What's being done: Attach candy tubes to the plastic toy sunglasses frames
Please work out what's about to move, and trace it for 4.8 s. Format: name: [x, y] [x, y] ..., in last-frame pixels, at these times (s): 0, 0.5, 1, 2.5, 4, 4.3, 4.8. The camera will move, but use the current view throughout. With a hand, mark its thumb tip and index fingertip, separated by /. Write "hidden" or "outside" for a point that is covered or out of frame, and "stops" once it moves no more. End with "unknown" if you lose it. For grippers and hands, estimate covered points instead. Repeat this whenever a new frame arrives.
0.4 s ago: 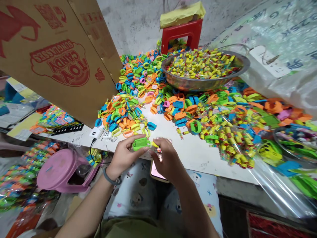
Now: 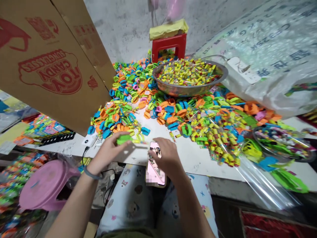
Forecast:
yellow-capped candy tube: [172, 136] [174, 136] [172, 137] [164, 142] [151, 149] [149, 149] [155, 154]
left hand: [130, 139]/[129, 132] [148, 117]/[148, 113] [215, 176]/[220, 168] [144, 148]/[138, 145] [149, 154]/[145, 141] [147, 154]/[144, 141] [151, 156]/[149, 144]
right hand: [153, 148]/[154, 142] [174, 141]/[173, 140] [171, 139]/[170, 136] [161, 142]/[158, 142] [153, 150]/[154, 151] [152, 151]/[153, 151] [150, 156]/[155, 158]

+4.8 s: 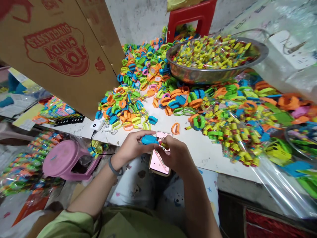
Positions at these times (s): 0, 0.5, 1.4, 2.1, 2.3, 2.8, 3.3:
blue plastic toy sunglasses frame: [149, 139] [123, 99] hidden hidden hidden hidden hidden
orange plastic toy sunglasses frame: [175, 128] [175, 128] [176, 129] [174, 122] [167, 124] [158, 131] [158, 131]
yellow-capped candy tube: [188, 128] [188, 128] [189, 134] [195, 129] [189, 127] [172, 133] [171, 133]
left hand: [158, 144]/[155, 133] [131, 103]/[127, 93] [181, 129]/[181, 128] [181, 119]/[181, 117] [169, 115]/[173, 116] [168, 137]/[162, 126] [168, 136]/[162, 127]
right hand: [156, 145]/[161, 147] [192, 133]/[195, 126] [187, 134]/[188, 131] [191, 129]/[191, 128] [188, 129]/[186, 128] [175, 134]/[172, 132] [175, 135]/[173, 135]

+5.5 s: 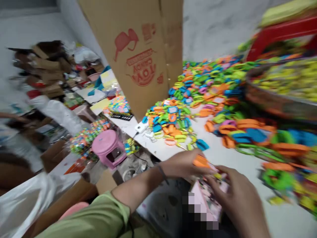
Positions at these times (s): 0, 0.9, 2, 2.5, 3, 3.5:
right hand: [208, 175]/[216, 172] [263, 185]/[263, 180] [241, 178]/[236, 173] [212, 174]/[207, 168] [213, 174]/[207, 169] [215, 174]/[209, 168]

